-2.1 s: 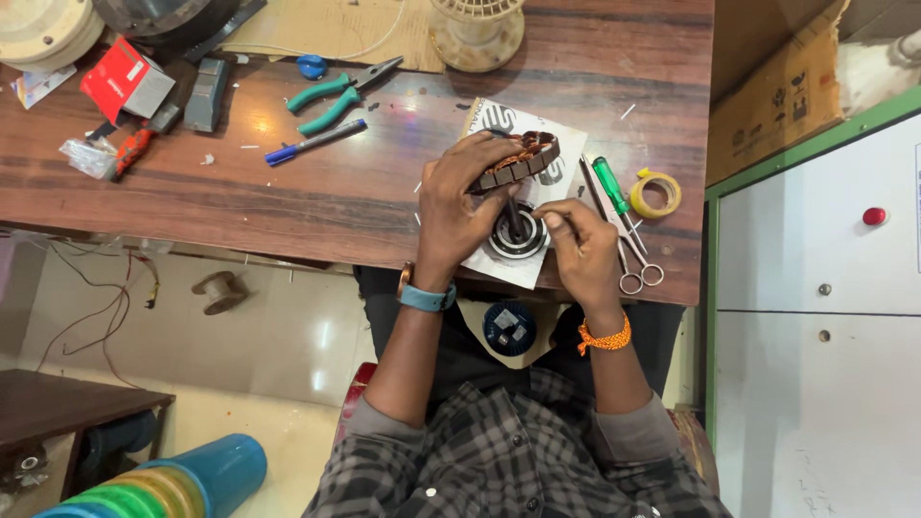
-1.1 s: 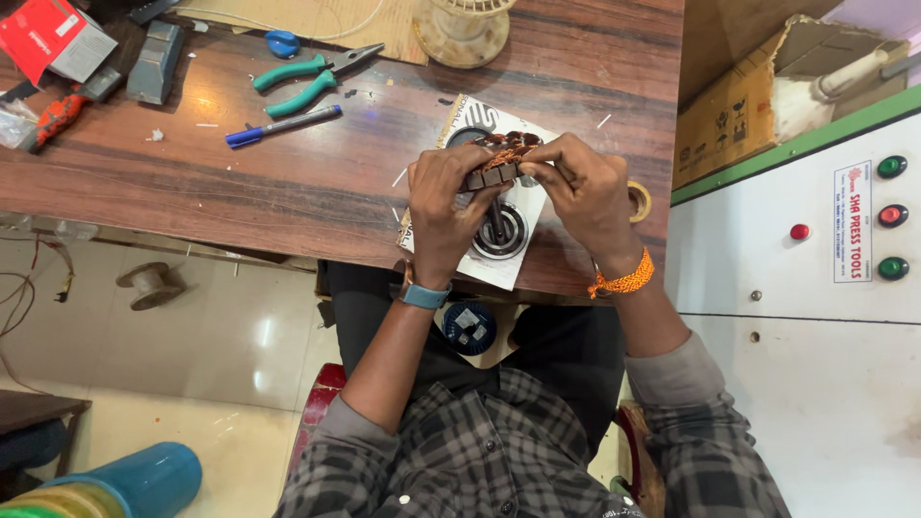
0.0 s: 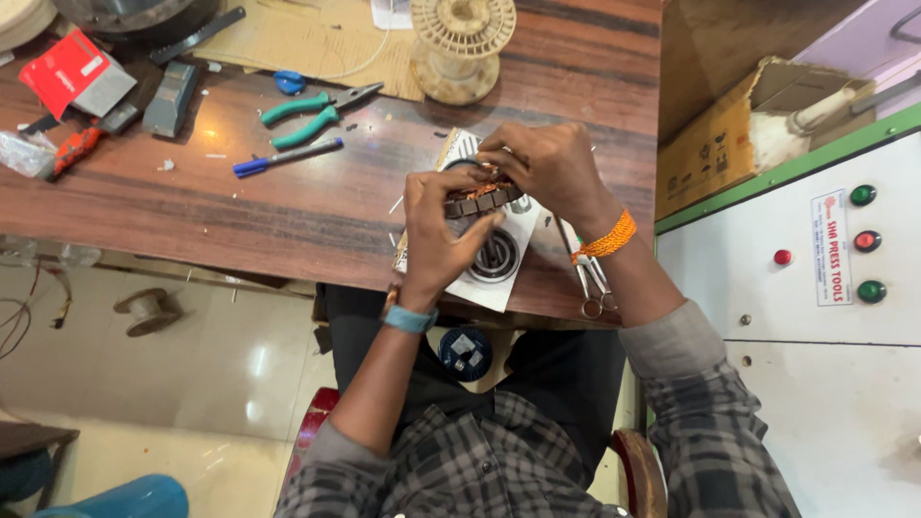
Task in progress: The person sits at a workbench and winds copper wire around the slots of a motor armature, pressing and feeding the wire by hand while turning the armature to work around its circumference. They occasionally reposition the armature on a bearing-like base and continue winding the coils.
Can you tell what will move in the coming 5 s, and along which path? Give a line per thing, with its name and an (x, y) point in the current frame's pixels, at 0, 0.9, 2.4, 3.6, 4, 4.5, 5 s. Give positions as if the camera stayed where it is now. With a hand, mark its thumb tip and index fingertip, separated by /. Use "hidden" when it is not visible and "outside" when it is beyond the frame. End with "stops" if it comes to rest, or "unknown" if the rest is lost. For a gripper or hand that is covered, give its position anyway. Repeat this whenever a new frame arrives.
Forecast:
motor armature with copper windings: (482, 193) (512, 202) (525, 199) (510, 194) (517, 192) (527, 192) (535, 193)
left hand: (501, 217)/(474, 183) (487, 194)/(498, 195) (528, 228)/(517, 199) (510, 203)/(464, 124) (517, 182)/(489, 118) (505, 190)/(515, 179) (534, 216)/(537, 173)
right hand: (481, 153)/(493, 149) (502, 227)/(511, 223) (518, 247)/(517, 252) (529, 166)/(537, 160) (526, 160)/(540, 152) (521, 233)/(525, 230) (567, 237)/(568, 232)

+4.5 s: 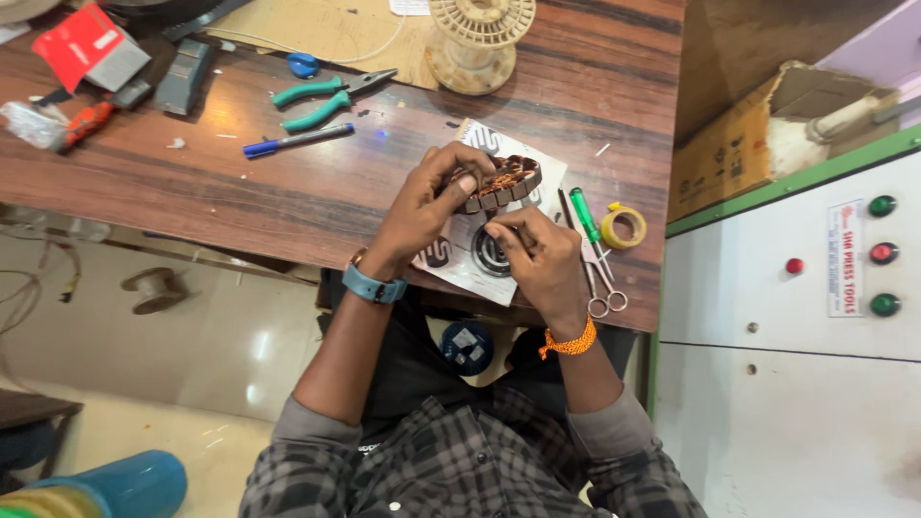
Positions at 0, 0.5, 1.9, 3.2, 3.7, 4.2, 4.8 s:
motor armature with copper windings: (499, 184) (507, 186) (502, 192) (524, 195) (518, 194) (515, 189) (504, 190)
left hand: (477, 181)/(488, 170) (507, 210)/(509, 165) (520, 171)/(526, 165) (530, 221)/(532, 179) (528, 216)/(522, 178) (524, 212)/(516, 175) (510, 199)/(462, 112)
right hand: (492, 227)/(497, 224) (543, 233)/(544, 228) (518, 242)/(512, 235) (556, 257)/(550, 249) (519, 224)/(515, 216) (555, 216)/(553, 209) (514, 165)/(531, 162)

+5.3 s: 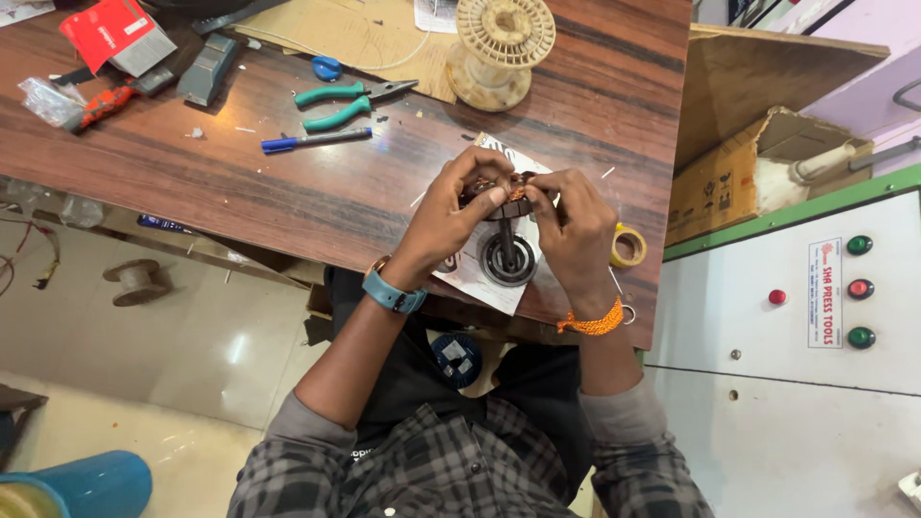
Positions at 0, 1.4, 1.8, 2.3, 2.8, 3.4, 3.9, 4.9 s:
left hand: (505, 193)/(506, 168) (502, 206)/(500, 191) (520, 229)/(520, 190) (516, 221)/(505, 180) (517, 217)/(504, 186) (505, 185)/(479, 125) (517, 218)/(504, 181) (501, 233)/(493, 192)
right hand: (526, 187)/(538, 186) (506, 256)/(507, 255) (553, 246)/(555, 240) (531, 197)/(542, 191) (526, 177)/(537, 175) (516, 188)/(532, 185) (511, 238)/(520, 243) (537, 230)/(541, 228)

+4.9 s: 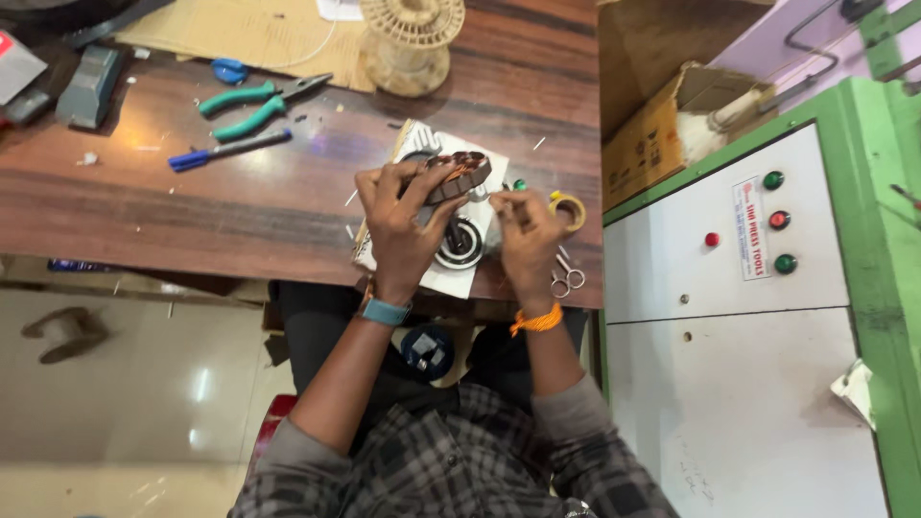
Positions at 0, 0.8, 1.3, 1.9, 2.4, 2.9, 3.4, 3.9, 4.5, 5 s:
motor armature with copper windings: (453, 178) (449, 170) (445, 172) (454, 168) (454, 167) (447, 169) (440, 165) (451, 169) (454, 167) (460, 164)
left hand: (461, 204)/(447, 166) (466, 193)/(448, 156) (441, 155)/(403, 90) (445, 167)/(450, 158) (468, 191)/(450, 157) (467, 197)/(436, 135) (446, 151)/(415, 85) (430, 169)/(424, 148) (432, 174)/(426, 158) (473, 197)/(461, 146)
right hand: (493, 199)/(496, 197) (472, 157)/(487, 152) (447, 132)/(462, 128) (456, 214)/(462, 217) (504, 165)/(510, 164) (460, 143)/(468, 132) (451, 133)/(457, 115) (457, 200)/(469, 198) (443, 222)/(445, 224) (482, 210)/(482, 206)

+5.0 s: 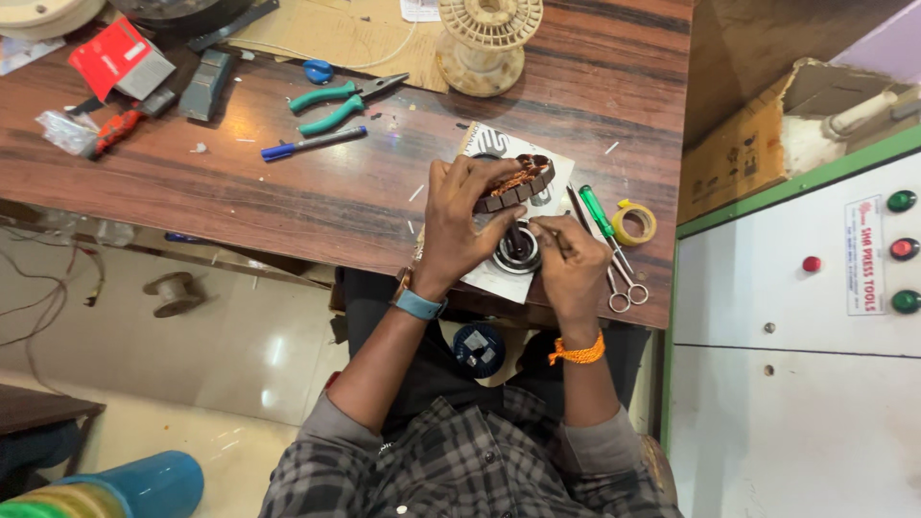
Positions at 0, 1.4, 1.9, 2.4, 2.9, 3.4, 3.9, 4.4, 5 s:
motor armature with copper windings: (514, 183) (497, 173) (505, 172) (509, 175) (503, 175) (510, 176) (506, 176) (495, 180) (509, 174)
left hand: (524, 214)/(515, 166) (496, 175)/(471, 103) (502, 200)/(491, 142) (521, 200)/(508, 166) (524, 200)/(507, 169) (527, 199)/(509, 167) (522, 199)/(506, 169) (470, 136)/(460, 106) (499, 176)/(503, 157)
right hand: (534, 225)/(534, 221) (497, 173)/(514, 164) (508, 231)/(517, 237) (554, 172)/(558, 167) (546, 164)/(555, 154) (568, 213)/(572, 211) (544, 157)/(548, 153) (509, 135)/(519, 126) (512, 217)/(522, 222)

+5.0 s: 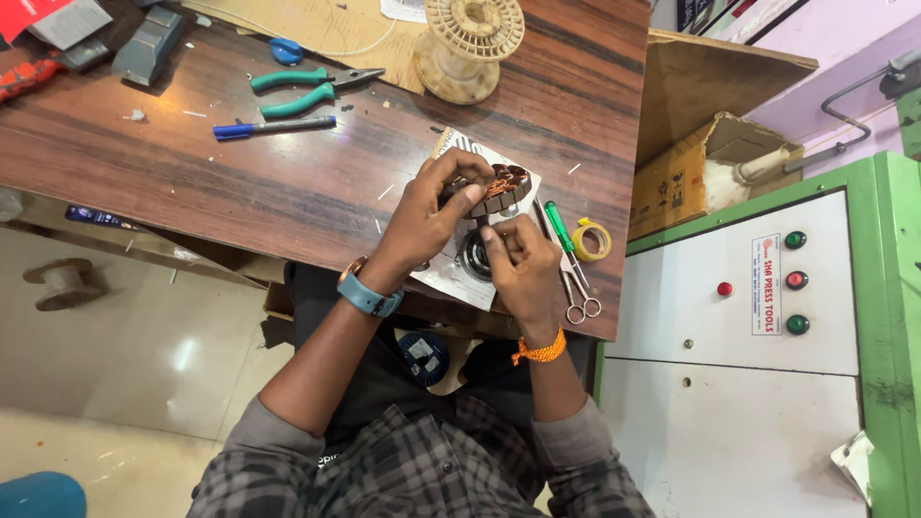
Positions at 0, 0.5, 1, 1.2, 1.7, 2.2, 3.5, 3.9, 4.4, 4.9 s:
left hand: (480, 190)/(485, 173) (505, 220)/(507, 180) (500, 218)/(500, 178) (500, 220)/(469, 126) (483, 194)/(490, 149) (507, 229)/(495, 170) (502, 208)/(472, 140) (480, 192)/(462, 130) (504, 237)/(490, 177) (504, 218)/(501, 182)
right hand: (487, 230)/(495, 236) (545, 212)/(547, 211) (513, 170)/(523, 162) (498, 166)/(511, 158) (487, 203)/(501, 196) (508, 237)/(510, 240) (493, 159)/(504, 155) (492, 194)/(506, 188) (492, 242)/(496, 244) (527, 215)/(532, 212)

